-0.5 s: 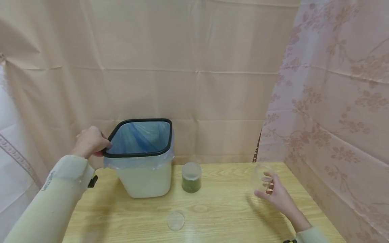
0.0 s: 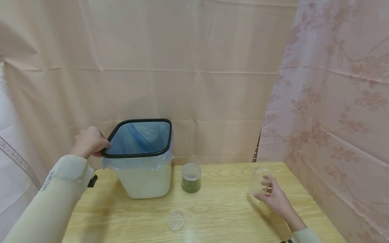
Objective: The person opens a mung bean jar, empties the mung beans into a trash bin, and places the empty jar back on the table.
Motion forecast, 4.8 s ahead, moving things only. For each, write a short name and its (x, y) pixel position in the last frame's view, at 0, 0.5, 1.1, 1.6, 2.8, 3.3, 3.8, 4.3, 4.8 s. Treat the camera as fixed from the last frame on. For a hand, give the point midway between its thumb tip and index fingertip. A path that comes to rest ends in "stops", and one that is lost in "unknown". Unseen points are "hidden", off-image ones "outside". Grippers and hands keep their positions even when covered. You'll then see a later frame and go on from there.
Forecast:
left hand: (109, 149) (108, 149) (110, 149) (109, 149) (111, 150) (111, 150) (111, 150) (108, 146) (111, 139)
right hand: (259, 185) (258, 187) (256, 188) (255, 189) (256, 190) (255, 190) (257, 188) (259, 182) (257, 171)

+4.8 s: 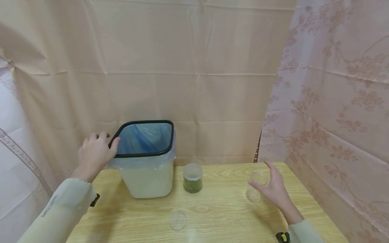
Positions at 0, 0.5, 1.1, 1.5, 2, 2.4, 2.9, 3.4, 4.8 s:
left hand: (116, 139) (120, 140) (131, 152) (138, 159) (156, 178) (165, 189) (175, 191) (181, 188) (191, 178)
right hand: (258, 170) (249, 169) (242, 168) (240, 168) (235, 168) (229, 169) (222, 171) (215, 171) (202, 169)

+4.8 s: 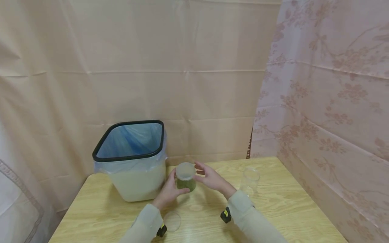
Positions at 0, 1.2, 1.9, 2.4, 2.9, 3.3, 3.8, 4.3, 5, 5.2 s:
clear jar of green mung beans: (186, 181) (186, 181) (187, 180) (192, 181) (194, 183) (194, 187) (194, 189) (193, 191) stops
translucent screw lid of the mung bean jar: (185, 171) (185, 171) (189, 171) (198, 173) (201, 176) (201, 179) (202, 182) (201, 185) stops
left hand: (184, 178) (186, 177) (189, 177) (195, 179) (197, 182) (196, 185) (197, 188) (198, 193) stops
right hand: (195, 168) (193, 169) (195, 169) (198, 170) (198, 176) (197, 179) (198, 180) (197, 183) stops

